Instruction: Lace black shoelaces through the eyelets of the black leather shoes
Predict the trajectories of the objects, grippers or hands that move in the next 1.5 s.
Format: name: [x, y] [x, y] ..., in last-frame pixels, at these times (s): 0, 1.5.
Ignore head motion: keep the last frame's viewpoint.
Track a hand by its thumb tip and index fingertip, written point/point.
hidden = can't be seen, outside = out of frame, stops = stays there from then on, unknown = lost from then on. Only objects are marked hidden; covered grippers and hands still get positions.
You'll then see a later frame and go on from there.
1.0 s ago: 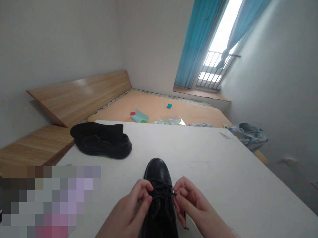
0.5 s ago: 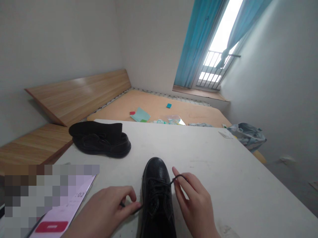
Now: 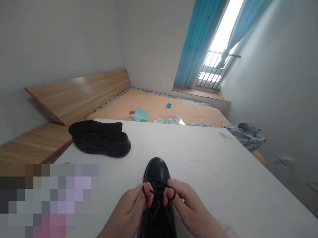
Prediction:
black shoelace: [159, 190] [161, 198]
left hand: [150, 183]/[149, 206] [153, 197]/[152, 202]
right hand: [167, 188]/[166, 206] [171, 196]/[169, 203]

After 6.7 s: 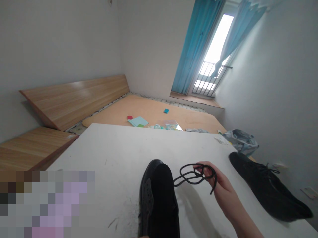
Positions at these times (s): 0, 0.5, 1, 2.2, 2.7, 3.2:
black leather shoe: hidden hidden [164, 205] [159, 215] [158, 218] [154, 219]
black insole: hidden hidden [187, 193] [181, 207] [170, 217] hidden
black shoelace: [195, 175] [190, 190] [192, 187] stops
right hand: [203, 168]/[195, 169] [193, 186]/[185, 179] [188, 186]/[185, 191] [198, 232]/[192, 222] outside unknown

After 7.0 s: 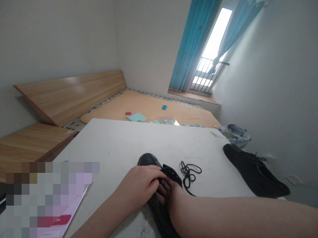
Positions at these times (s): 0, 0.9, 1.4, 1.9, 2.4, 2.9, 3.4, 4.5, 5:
black leather shoe: [158, 200] [161, 187] [162, 187] [162, 188] [164, 209] [164, 209] [162, 194] [166, 193] [167, 195]
black shoelace: [189, 175] [189, 175] [189, 175] [184, 177] [178, 166] [168, 140] [168, 162] [174, 167] [174, 168]
left hand: [154, 180]/[167, 180] [167, 212]/[170, 198] unknown
right hand: [161, 217]/[152, 207] outside [187, 203]/[186, 199] [189, 184]/[189, 190] [184, 161]/[179, 167] [235, 139]/[237, 138] [184, 177]/[186, 185] [174, 180]/[173, 187] [172, 180]/[169, 183]

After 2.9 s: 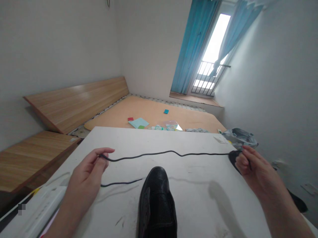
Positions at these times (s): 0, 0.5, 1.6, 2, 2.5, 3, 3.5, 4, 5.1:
black leather shoe: [158, 206] [162, 216] [167, 214] [168, 216] [163, 215] [159, 218] [158, 220] [157, 221] [151, 208]
black shoelace: [169, 152] [170, 175] [176, 180] [176, 181] [176, 192] [140, 173] [156, 186] [149, 191] [151, 182]
left hand: [112, 154]/[114, 151] [163, 196]/[167, 199] [168, 200]/[170, 200] [167, 195]/[169, 200] [169, 169]/[171, 167] unknown
right hand: [240, 151]/[243, 149] [186, 192]/[190, 201] [177, 196]/[176, 203] [174, 195]/[171, 199] [186, 176]/[185, 198] [153, 204]/[156, 218] [159, 189]/[156, 188] [155, 195]/[153, 198] [157, 206]/[151, 195]

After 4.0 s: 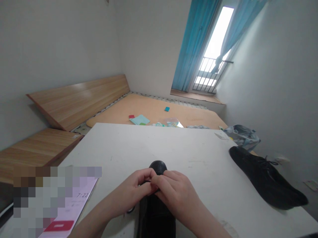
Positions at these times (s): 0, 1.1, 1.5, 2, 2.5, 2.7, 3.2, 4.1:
black leather shoe: [156, 207] [151, 197] [151, 199] [155, 197] [153, 198] [151, 199] stops
black shoelace: [148, 181] [150, 174] [142, 181] [160, 173] [163, 184] [152, 178] stops
left hand: [158, 185]/[154, 188] [144, 183]/[146, 187] [145, 184]/[144, 189] [147, 174]/[146, 180] [146, 169]/[152, 168] [149, 180]/[155, 176] [152, 178]/[154, 182] [153, 178]/[154, 182]
right hand: [153, 183]/[152, 187] [156, 195]/[151, 186] [156, 185]/[152, 186] [167, 166]/[166, 171] [199, 175]/[194, 184] [157, 176]/[157, 184] [156, 170]/[154, 185] [152, 180]/[152, 196]

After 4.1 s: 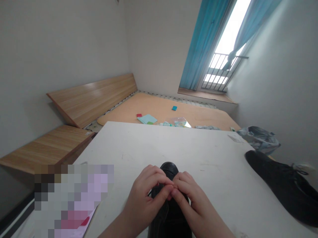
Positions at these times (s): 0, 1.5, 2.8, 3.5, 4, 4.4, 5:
black leather shoe: [170, 208] [176, 203] [177, 206] [180, 204] [183, 211] [186, 204] [169, 204]
black shoelace: [169, 182] hidden [179, 186] [175, 199] [178, 192] [185, 188] [166, 189]
left hand: [170, 183]/[172, 189] [172, 201]/[173, 176] [165, 175]/[167, 178] [181, 198]/[185, 203] [183, 185]/[182, 192] [105, 150]/[105, 150] [158, 181]/[164, 184]

